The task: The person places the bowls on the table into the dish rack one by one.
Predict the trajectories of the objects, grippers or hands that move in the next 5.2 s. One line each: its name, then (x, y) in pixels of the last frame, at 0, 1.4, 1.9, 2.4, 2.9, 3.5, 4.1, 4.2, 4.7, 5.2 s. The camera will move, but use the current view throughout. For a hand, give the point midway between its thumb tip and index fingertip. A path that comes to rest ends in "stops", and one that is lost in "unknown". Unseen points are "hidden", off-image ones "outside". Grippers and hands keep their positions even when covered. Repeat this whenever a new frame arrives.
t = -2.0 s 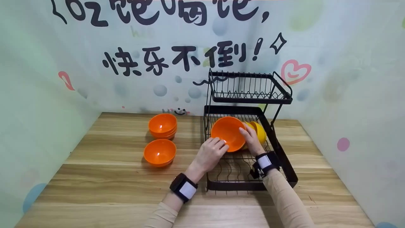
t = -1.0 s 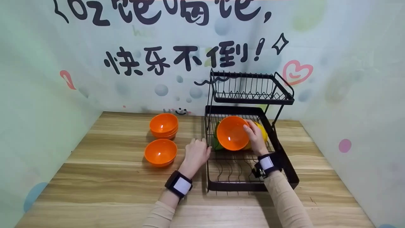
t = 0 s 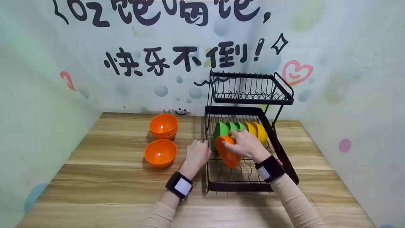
orange plastic bowl: (228, 151) (226, 163) stops
orange plastic bowl: (161, 153) (161, 153) (161, 153) (161, 153) (159, 153) (158, 153) (159, 150) (160, 148) (174, 138) (190, 131)
left hand: (206, 142) (207, 142) (205, 143) (183, 138) (175, 146) (175, 144) (176, 141) (176, 141) (185, 139) (195, 139)
right hand: (225, 136) (225, 146) (228, 142) (228, 136) stops

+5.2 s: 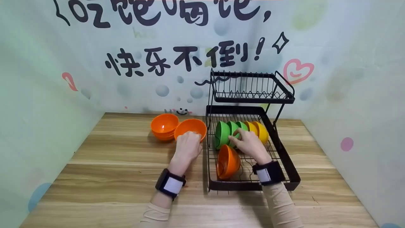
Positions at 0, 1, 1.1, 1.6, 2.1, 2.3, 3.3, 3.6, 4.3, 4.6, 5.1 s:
orange plastic bowl: (190, 131) (219, 129) (220, 129) (224, 130) (230, 130) (233, 129) (246, 141) (243, 148) (242, 158) stops
left hand: (196, 138) (219, 140) (220, 141) (226, 142) (223, 140) (219, 140) (208, 147) stops
right hand: (230, 133) (230, 120) (230, 120) (231, 119) (236, 117) (240, 116) (246, 124) (242, 131) (237, 143) stops

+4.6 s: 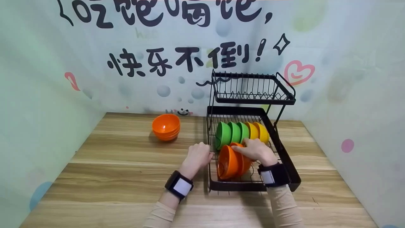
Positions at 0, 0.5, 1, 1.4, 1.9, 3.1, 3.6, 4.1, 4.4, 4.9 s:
orange plastic bowl: (166, 124) (166, 124) (166, 124) (166, 124) (166, 124) (168, 128) (168, 131) (170, 128) (175, 122) (187, 119)
orange plastic bowl: (166, 134) (166, 134) (166, 134) (166, 134) (166, 134) (173, 137) (176, 137) (177, 136) (169, 135) (169, 135)
orange plastic bowl: (167, 139) (167, 139) (167, 139) (167, 139) (167, 139) (177, 141) (178, 142) (180, 142) (170, 145) (170, 145)
left hand: (209, 148) (208, 148) (208, 148) (207, 143) (190, 131) (172, 131) (174, 133) (175, 131) (179, 128) (187, 126)
right hand: (238, 144) (239, 145) (238, 145) (239, 141) (239, 138) (240, 137) stops

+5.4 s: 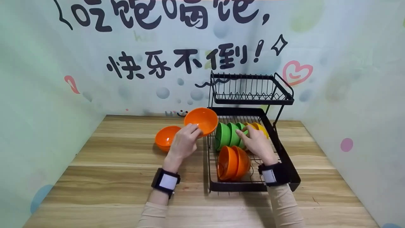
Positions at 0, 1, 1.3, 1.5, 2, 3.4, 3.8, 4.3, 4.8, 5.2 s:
orange plastic bowl: (201, 122) (223, 128) (227, 129) (229, 130) (232, 131) (259, 141) (257, 151) (255, 157) (252, 161) (251, 162)
left hand: (200, 130) (219, 138) (223, 140) (225, 141) (230, 144) (208, 149) stops
right hand: (237, 127) (232, 122) (233, 121) (235, 119) (239, 118) (261, 123) (255, 131) (251, 136) (245, 139) (244, 139)

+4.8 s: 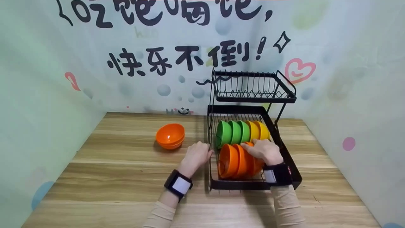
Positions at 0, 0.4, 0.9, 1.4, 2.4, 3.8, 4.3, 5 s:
orange plastic bowl: (170, 134) (170, 134) (170, 134) (170, 134) (172, 132) (226, 130) (235, 132) (240, 132)
left hand: (209, 148) (209, 147) (209, 148) (198, 134) (178, 135) (225, 140) (232, 143) (235, 144)
right hand: (246, 137) (245, 137) (246, 139) (246, 137) (247, 137) (239, 122) (244, 124) (247, 120)

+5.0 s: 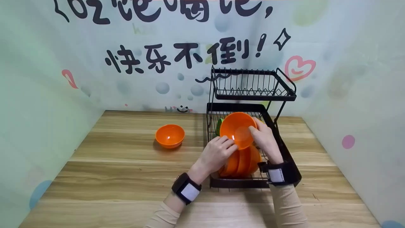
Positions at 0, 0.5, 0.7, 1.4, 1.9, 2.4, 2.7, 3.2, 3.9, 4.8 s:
orange plastic bowl: (239, 130) (250, 128) (257, 127) (266, 136) (266, 150) (264, 156) stops
left hand: (235, 142) (225, 137) (220, 138) (213, 144) (213, 144) (213, 145) (213, 145) (211, 144) (194, 135) (179, 136)
right hand: (247, 118) (259, 114) (264, 113) (269, 119) (264, 132) (259, 137) (256, 137) (257, 141) (256, 138) (256, 127)

